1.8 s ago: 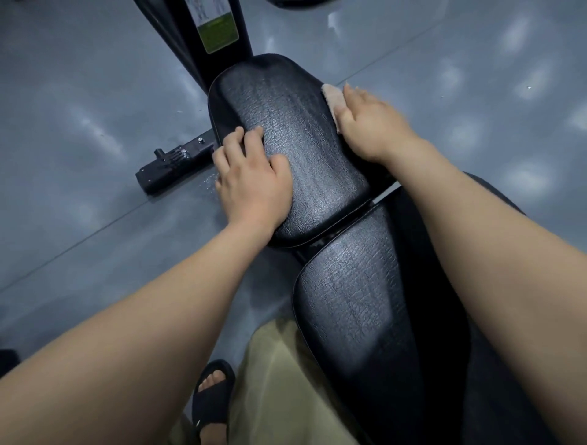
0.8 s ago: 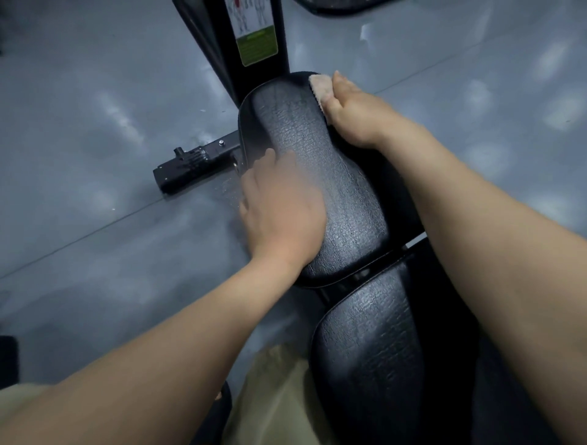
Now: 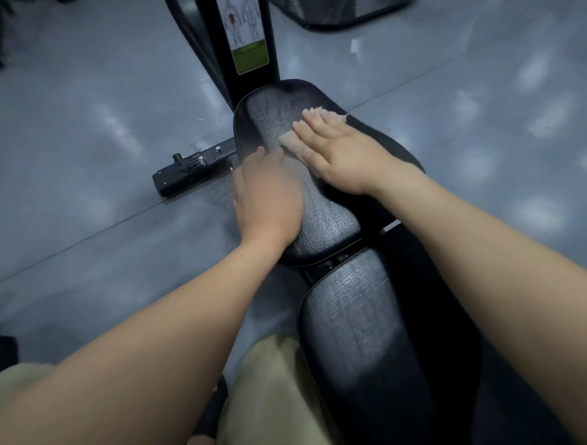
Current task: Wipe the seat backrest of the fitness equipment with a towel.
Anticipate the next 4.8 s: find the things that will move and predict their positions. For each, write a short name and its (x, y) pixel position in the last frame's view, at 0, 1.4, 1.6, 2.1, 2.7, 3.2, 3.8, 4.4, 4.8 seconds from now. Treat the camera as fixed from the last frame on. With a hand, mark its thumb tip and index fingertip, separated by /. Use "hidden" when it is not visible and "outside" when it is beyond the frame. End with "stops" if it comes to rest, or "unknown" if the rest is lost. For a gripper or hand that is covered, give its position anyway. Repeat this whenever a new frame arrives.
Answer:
small pale pink towel: (307, 131) (416, 182) (411, 182) (401, 197) (345, 228) (348, 183) (319, 199) (287, 106) (256, 100)
left hand: (286, 179)/(277, 154) (285, 179)/(278, 155) (285, 180)/(277, 155) (285, 180)/(278, 154) (285, 177)/(276, 151) (289, 178)/(277, 152) (271, 184)/(276, 153) (250, 186)/(257, 169) (228, 195)/(250, 184)
right hand: (302, 149)/(301, 124) (418, 173)/(413, 198) (412, 189)/(423, 184) (409, 201)/(418, 213) (349, 247)/(354, 256) (352, 198)/(355, 169) (327, 227)/(317, 200) (284, 112)/(286, 98) (260, 112)/(254, 91)

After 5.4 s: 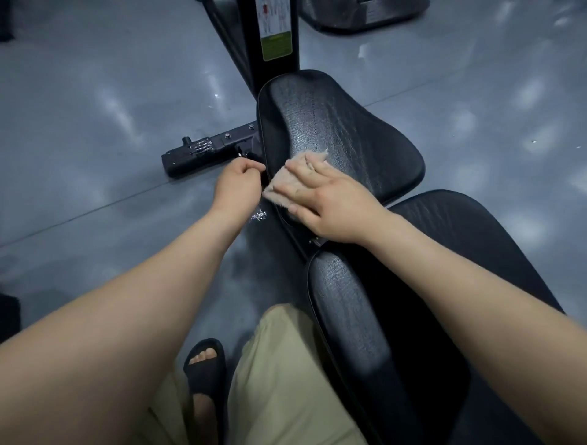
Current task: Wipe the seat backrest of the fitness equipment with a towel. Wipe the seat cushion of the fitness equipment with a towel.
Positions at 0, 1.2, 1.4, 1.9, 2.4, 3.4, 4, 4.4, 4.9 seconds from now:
small pale pink towel: (289, 179) (317, 130) (309, 151) (336, 127) (385, 182) (440, 238) (406, 252) (431, 230) (444, 226)
left hand: (252, 177)/(268, 170) (268, 167)/(284, 170) (274, 162)/(287, 163) (280, 165)/(288, 157) (320, 169)/(324, 159) (406, 235)/(408, 228) (392, 238)/(397, 230) (382, 237)/(378, 227) (380, 235)/(376, 225)
right hand: (294, 206)/(282, 187) (331, 138)/(318, 147) (322, 152)/(314, 160) (361, 136)/(337, 139) (408, 184)/(388, 189) (437, 238)/(448, 239) (417, 239)/(430, 251) (446, 209)/(452, 222) (442, 221)/(471, 218)

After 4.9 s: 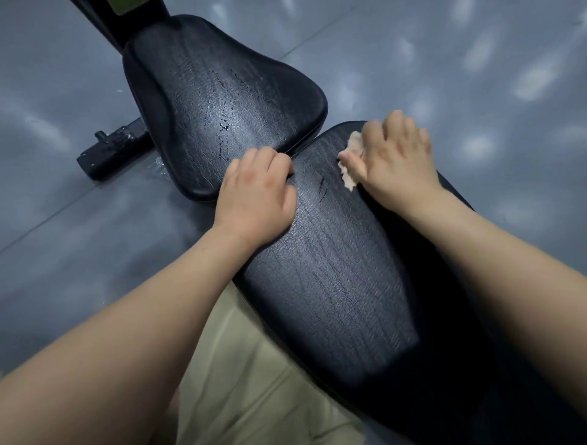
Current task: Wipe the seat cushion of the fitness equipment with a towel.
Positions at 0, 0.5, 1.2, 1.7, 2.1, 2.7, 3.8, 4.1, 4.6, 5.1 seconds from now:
small pale pink towel: (351, 158) (340, 150) (336, 194) (308, 208) (330, 169) (286, 214) (268, 252) (252, 251) (243, 260) (253, 251)
left hand: (283, 184)/(280, 175) (266, 193)/(267, 186) (245, 189)/(247, 193) (231, 201)/(241, 203) (226, 210)/(241, 203) (224, 210)/(240, 204) (202, 212)/(234, 206) (198, 216)/(230, 206) (202, 218)/(229, 208) (219, 220)/(235, 215)
right hand: (346, 153)/(375, 143) (338, 141)/(360, 136) (335, 173)/(351, 171) (308, 204)/(325, 201) (330, 155)/(347, 150) (286, 200)/(300, 191) (266, 229)/(283, 221) (253, 233)/(268, 225) (243, 241)/(257, 232) (252, 242)/(271, 229)

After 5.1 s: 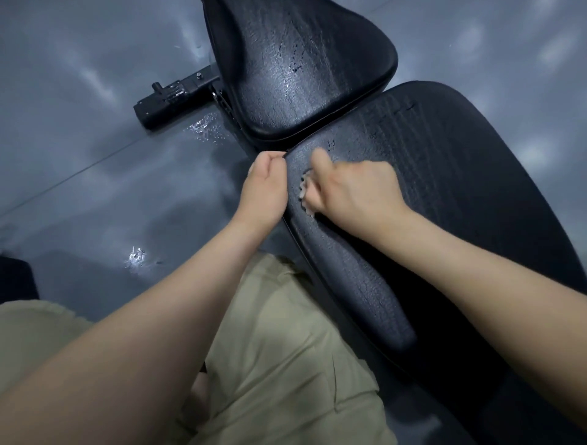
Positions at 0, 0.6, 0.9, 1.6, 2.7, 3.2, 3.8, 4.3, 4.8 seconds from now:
small pale pink towel: (306, 192) (327, 245) (344, 275) (387, 193) (439, 168) (447, 193) (426, 180) (411, 104) (417, 96)
left hand: (277, 160)/(292, 158) (271, 160)/(285, 170) (275, 159)/(279, 176) (275, 157)/(290, 167) (268, 161)/(282, 167) (269, 160)/(281, 171) stops
right hand: (308, 182)/(327, 173) (323, 215)/(345, 221) (344, 256)/(364, 258) (398, 170)/(412, 172) (458, 154)/(468, 162) (463, 180)/(475, 187) (442, 156)/(457, 162) (415, 109)/(419, 96) (423, 94)/(414, 95)

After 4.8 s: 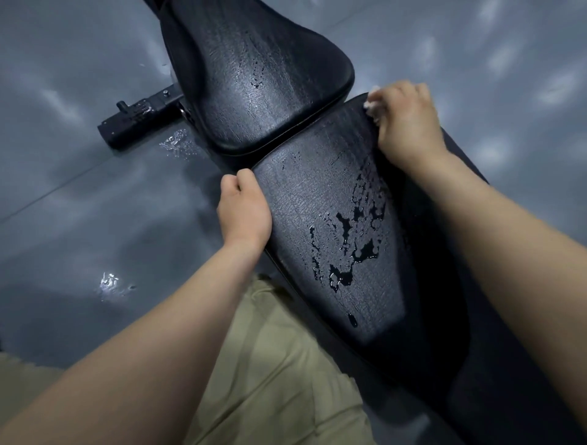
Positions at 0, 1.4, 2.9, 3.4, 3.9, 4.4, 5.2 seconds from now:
small pale pink towel: (373, 106) (371, 203) (371, 313) (397, 327) (421, 312) (404, 316) (459, 252)
left hand: (236, 173)/(248, 187) (236, 174)/(251, 184) (240, 177)/(254, 194) (246, 197)/(239, 194) (267, 218)/(243, 212) stops
right hand: (378, 105)/(371, 105) (382, 224)/(368, 220) (388, 342)/(365, 322) (405, 351)/(396, 330) (415, 328)/(428, 305) (402, 318)/(428, 328) (463, 250)/(474, 256)

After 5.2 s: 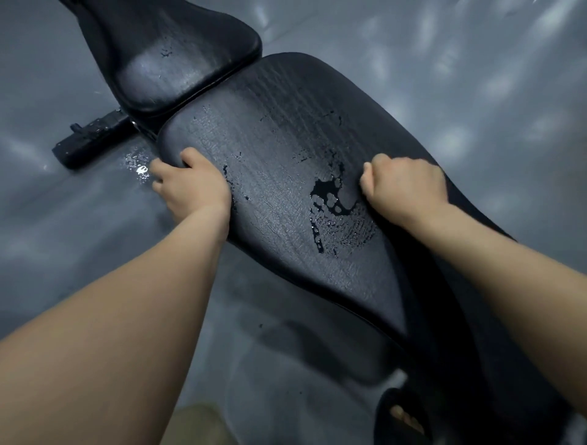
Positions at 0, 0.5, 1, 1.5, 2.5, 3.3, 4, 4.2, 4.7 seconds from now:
small pale pink towel: (366, 169) (348, 195) (347, 182) (342, 182) (352, 190) (336, 188) (322, 219) (325, 210) (318, 179)
left hand: (178, 156)/(161, 164) (180, 156)/(162, 168) (219, 161)/(191, 130) (331, 154)/(323, 177) (345, 156)/(347, 169) (335, 157)/(346, 139) (266, 168)/(265, 178) (229, 174)/(228, 165) (227, 177)/(225, 165)
right hand: (366, 163)/(382, 173) (356, 222)/(356, 185) (356, 193)/(355, 178) (352, 171)/(348, 178) (358, 171)/(359, 179) (354, 166)/(354, 181) (319, 241)/(329, 227) (324, 230)/(326, 220) (311, 188)/(316, 173)

